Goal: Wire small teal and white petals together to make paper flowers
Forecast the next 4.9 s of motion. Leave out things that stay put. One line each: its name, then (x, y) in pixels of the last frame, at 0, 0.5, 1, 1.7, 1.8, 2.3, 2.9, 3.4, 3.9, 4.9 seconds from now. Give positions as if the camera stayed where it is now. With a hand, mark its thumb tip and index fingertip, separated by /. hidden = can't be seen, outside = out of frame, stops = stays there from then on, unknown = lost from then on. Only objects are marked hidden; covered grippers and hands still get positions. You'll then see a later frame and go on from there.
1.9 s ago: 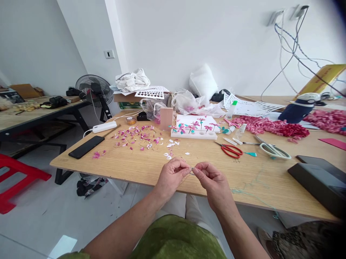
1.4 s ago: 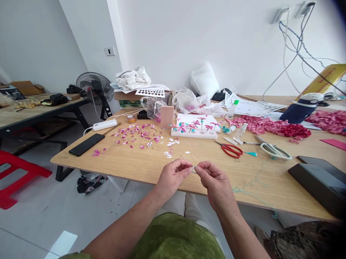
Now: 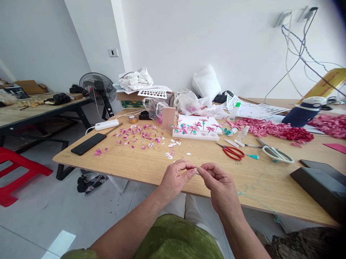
white paper petal strip on wire with teal thread wrapping: (197, 170) (198, 170) (196, 171) (192, 166) (193, 169) (197, 171) (201, 185) (194, 173) (193, 167) (194, 167)
left hand: (197, 169)/(199, 171) (197, 170)/(199, 171) (196, 168)/(195, 173) (190, 166)/(191, 172) (193, 168)/(192, 175) (196, 171)/(195, 174) (200, 182)/(200, 187) (193, 171)/(192, 176) (192, 167)/(191, 170) (193, 167)/(193, 172)
right hand: (199, 169)/(201, 171) (200, 169)/(201, 171) (199, 169)/(200, 173) (195, 178)/(194, 183) (197, 179)/(195, 184) (198, 173)/(198, 179) (203, 173)/(202, 179) (203, 185)/(200, 192) (197, 178)/(195, 183) (200, 183)/(194, 187)

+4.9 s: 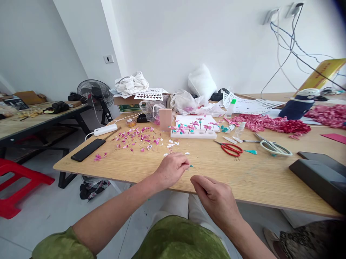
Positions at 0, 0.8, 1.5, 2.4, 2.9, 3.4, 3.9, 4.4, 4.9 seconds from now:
white paper petal strip on wire with teal thread wrapping: (191, 166) (191, 167) (197, 174) (193, 169) (192, 173) (188, 164) (196, 180) (189, 168) (192, 170)
left hand: (190, 166)/(190, 171) (189, 166)/(190, 169) (196, 173)/(197, 177) (192, 168)/(192, 172) (191, 170)/(191, 176) (187, 164)/(187, 167) (195, 177)/(195, 182) (186, 165)/(187, 170) (191, 169)/(190, 172)
right hand: (197, 181)/(192, 186) (193, 173)/(193, 178) (199, 169)/(197, 174) (194, 171)/(194, 176) (199, 178)/(196, 183) (191, 176)/(190, 182) (198, 170)/(198, 176) (196, 181)/(192, 185) (192, 171)/(191, 176)

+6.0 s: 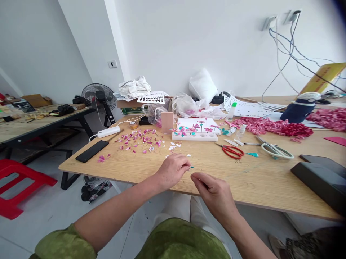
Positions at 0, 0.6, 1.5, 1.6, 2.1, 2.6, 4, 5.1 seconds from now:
white paper petal strip on wire with teal thread wrapping: (191, 167) (194, 167) (187, 152) (187, 152) (186, 156) (192, 156) (194, 155) (195, 159)
left hand: (190, 166)/(190, 171) (193, 166)/(192, 170) (186, 152)/(185, 156) (186, 152)/(185, 156) (187, 152)/(187, 156) (192, 159)/(189, 153) (186, 159)/(187, 160) (195, 157)/(197, 158)
right hand: (195, 179)/(191, 183) (194, 167)/(195, 171) (188, 153)/(190, 156) (189, 152)/(190, 155) (188, 152)/(190, 156) (193, 152)/(196, 156) (197, 151)/(200, 156) (197, 157)/(199, 160)

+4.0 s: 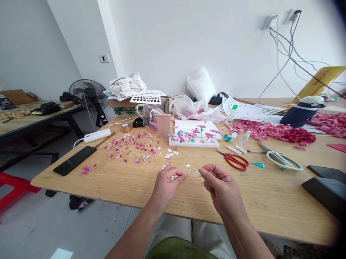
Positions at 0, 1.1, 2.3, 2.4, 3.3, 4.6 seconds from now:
white paper petal strip on wire with teal thread wrapping: (197, 172) (198, 178) (199, 181) (199, 181) (191, 181) (189, 180)
left hand: (186, 176)/(188, 178) (198, 177)/(201, 177) (200, 178)/(199, 182) (199, 178)/(198, 183) (192, 179)/(191, 184) (189, 181)/(189, 186)
right hand: (201, 168)/(203, 173) (201, 176)/(202, 178) (202, 178)/(203, 181) (202, 179)/(202, 182) (194, 179)/(195, 181) (195, 196)/(193, 203)

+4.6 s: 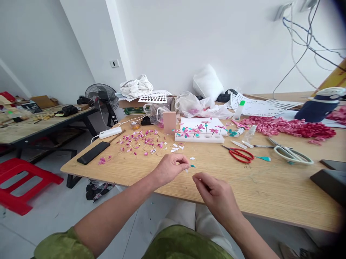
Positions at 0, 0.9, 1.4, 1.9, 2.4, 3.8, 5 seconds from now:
white paper petal strip on wire with teal thread wrapping: (191, 166) (193, 170) (190, 164) (194, 168) (194, 168) (195, 167) (201, 183)
left hand: (190, 167)/(191, 171) (192, 170)/(191, 174) (189, 163)/(189, 168) (194, 168)/(192, 172) (194, 168)/(192, 172) (196, 167)/(193, 170) (199, 180)/(197, 186)
right hand: (196, 180)/(195, 187) (191, 172)/(191, 178) (195, 168)/(197, 164) (204, 164)/(204, 166) (218, 159)/(220, 155) (197, 170)/(198, 176) (205, 172)/(203, 178)

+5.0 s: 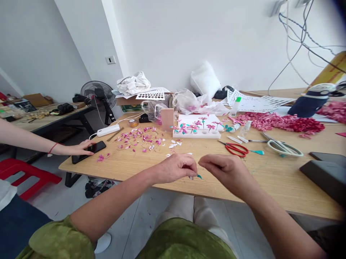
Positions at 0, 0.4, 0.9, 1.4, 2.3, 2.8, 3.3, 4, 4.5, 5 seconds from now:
white paper petal strip on wire with teal thread wrapping: (198, 176) (190, 160) (195, 165) (193, 167) (188, 154) (188, 157) (189, 159) (188, 158) (189, 161) (189, 163)
left hand: (196, 172)/(194, 178) (190, 162)/(189, 165) (196, 166)/(194, 170) (193, 168)/(192, 173) (188, 153)/(187, 158) (187, 157)/(187, 161) (189, 158)/(187, 162) (187, 158)/(186, 163) (189, 160)/(189, 165) (188, 161)/(189, 164)
right hand: (201, 166)/(199, 171) (194, 176)/(191, 181) (196, 161)/(197, 168) (196, 168)/(195, 175) (198, 171)/(194, 162) (191, 160)/(193, 164) (189, 162)/(189, 167) (190, 158)/(192, 162) (191, 159)/(194, 163) (192, 160)/(193, 163)

